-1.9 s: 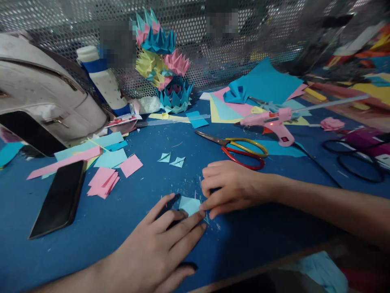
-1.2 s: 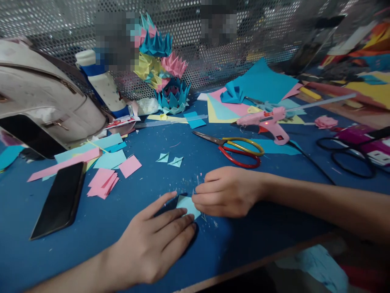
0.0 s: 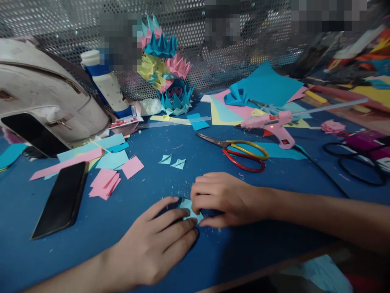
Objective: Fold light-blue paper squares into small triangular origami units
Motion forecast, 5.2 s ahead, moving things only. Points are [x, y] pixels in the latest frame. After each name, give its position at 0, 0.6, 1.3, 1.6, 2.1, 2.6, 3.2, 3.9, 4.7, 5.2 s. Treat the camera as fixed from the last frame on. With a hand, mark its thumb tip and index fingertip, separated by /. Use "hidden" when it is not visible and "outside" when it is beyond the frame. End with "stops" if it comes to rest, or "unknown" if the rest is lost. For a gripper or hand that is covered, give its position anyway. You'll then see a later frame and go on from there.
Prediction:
light-blue origami paper square: [190, 210] [196, 211] [199, 214] [200, 214] [200, 212] [195, 212] [193, 206] [194, 215] [196, 209] [195, 210]
left hand: [187, 242]/[200, 232] [183, 209]/[190, 208] [196, 197]/[197, 200] [198, 201]/[195, 205] [185, 213]/[198, 204] [183, 214]/[186, 207] [194, 224]/[199, 212] [183, 198]/[199, 210] [190, 237]/[202, 217] [183, 230]/[195, 217]
right hand: [198, 221]/[199, 213] [196, 197]/[200, 200] [212, 214]/[209, 211] [211, 215]/[212, 210] [209, 209]/[203, 203] [208, 211]/[201, 203] [204, 205]/[203, 201] [201, 202]/[203, 204] [199, 197]/[203, 201] [203, 216]/[202, 213]

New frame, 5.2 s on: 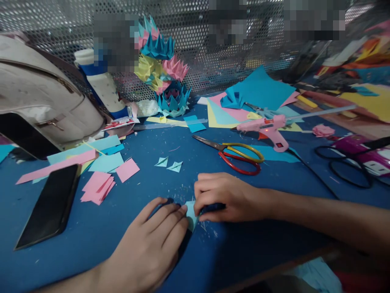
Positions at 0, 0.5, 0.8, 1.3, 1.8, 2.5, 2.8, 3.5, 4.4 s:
light-blue origami paper square: [191, 214] [192, 204] [193, 205] [192, 204] [191, 202] [197, 209] stops
left hand: [178, 236]/[191, 222] [177, 232]/[196, 217] [175, 233]/[197, 215] [174, 233]/[197, 215] [189, 243]/[198, 216] [196, 249]/[196, 208] [194, 247]/[196, 208] [196, 264]/[194, 209] [194, 257]/[191, 204]
right hand: [199, 220]/[198, 217] [200, 209]/[200, 207] [198, 213]/[193, 204] [200, 220]/[201, 214] [201, 205]/[203, 205] [197, 196]/[199, 199] [199, 200]/[200, 201] [202, 202]/[201, 201] [195, 199]/[195, 202]

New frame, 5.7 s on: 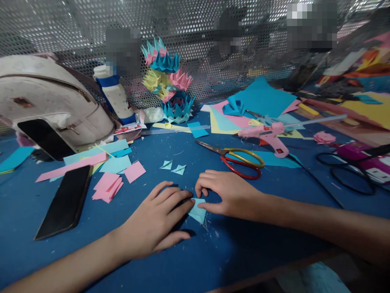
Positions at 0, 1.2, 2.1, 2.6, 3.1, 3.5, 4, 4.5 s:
left hand: [194, 240]/[196, 203] [193, 233]/[195, 201] [192, 233]/[194, 201] [195, 234]/[196, 199] [190, 224]/[196, 204] [191, 223]/[196, 202] [192, 224]/[197, 200] [194, 230]/[195, 201]
right hand: [199, 205]/[201, 197] [199, 194]/[196, 196] [203, 197]/[199, 199] stops

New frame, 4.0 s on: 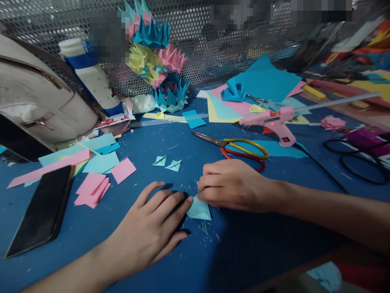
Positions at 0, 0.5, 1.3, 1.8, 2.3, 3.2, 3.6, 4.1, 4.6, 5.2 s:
light-blue origami paper square: [199, 209] [199, 209] [199, 212] [198, 214] [199, 212] [195, 227] [189, 234] [195, 211] stops
left hand: [189, 230]/[195, 201] [192, 237]/[192, 201] [186, 232]/[194, 208] [185, 231]/[195, 207] [194, 232]/[196, 207] [197, 217]/[193, 229] [195, 214]/[192, 232] [187, 242]/[204, 220] [198, 255]/[205, 220] [197, 254]/[206, 219]
right hand: [203, 200]/[205, 199] [203, 197]/[207, 198] [200, 200]/[202, 198] [196, 210]/[206, 206] [213, 208]/[228, 208] [204, 212]/[195, 210] [205, 226]/[197, 227] [205, 216]/[205, 212] [203, 210]/[203, 209] [199, 209]/[200, 207]

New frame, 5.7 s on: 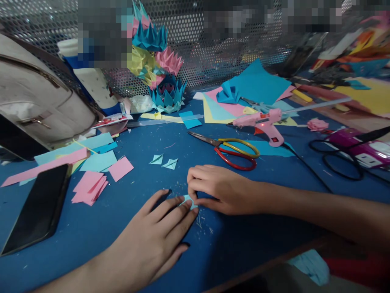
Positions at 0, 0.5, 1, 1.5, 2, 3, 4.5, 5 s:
left hand: [190, 242]/[200, 212] [191, 244]/[201, 212] [186, 240]/[202, 213] [183, 235]/[195, 216] [184, 234]/[195, 215] [186, 238]/[197, 214] [178, 194]/[179, 196] [179, 198]/[185, 204]
right hand: [193, 204]/[195, 201] [196, 197]/[196, 197] [199, 203]/[195, 202] [201, 205]/[199, 203] [191, 206]/[190, 201] [200, 203]/[195, 200] [190, 200]/[194, 198] [192, 201]/[201, 200]

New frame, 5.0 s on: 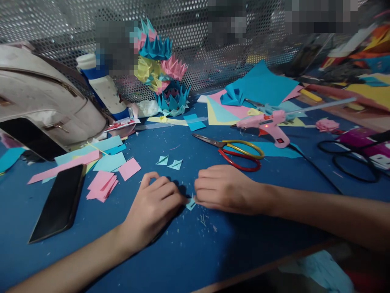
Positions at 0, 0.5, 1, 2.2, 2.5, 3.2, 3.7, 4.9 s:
light-blue origami paper square: [191, 203] [190, 202] [189, 201] [187, 198] [186, 198] [185, 194] stops
left hand: [183, 196]/[189, 203] [185, 204]/[189, 205] [184, 224]/[192, 208] [181, 206]/[189, 202] [180, 214]/[188, 210] [176, 208]/[186, 203] [178, 203]/[187, 200] [169, 203]/[187, 198]
right hand: [196, 200]/[205, 200] [197, 196]/[204, 199] [205, 193]/[220, 193] [195, 210]/[192, 200] [194, 202]/[196, 202] [190, 193]/[195, 194] [188, 189]/[186, 188] [184, 191]/[188, 188]

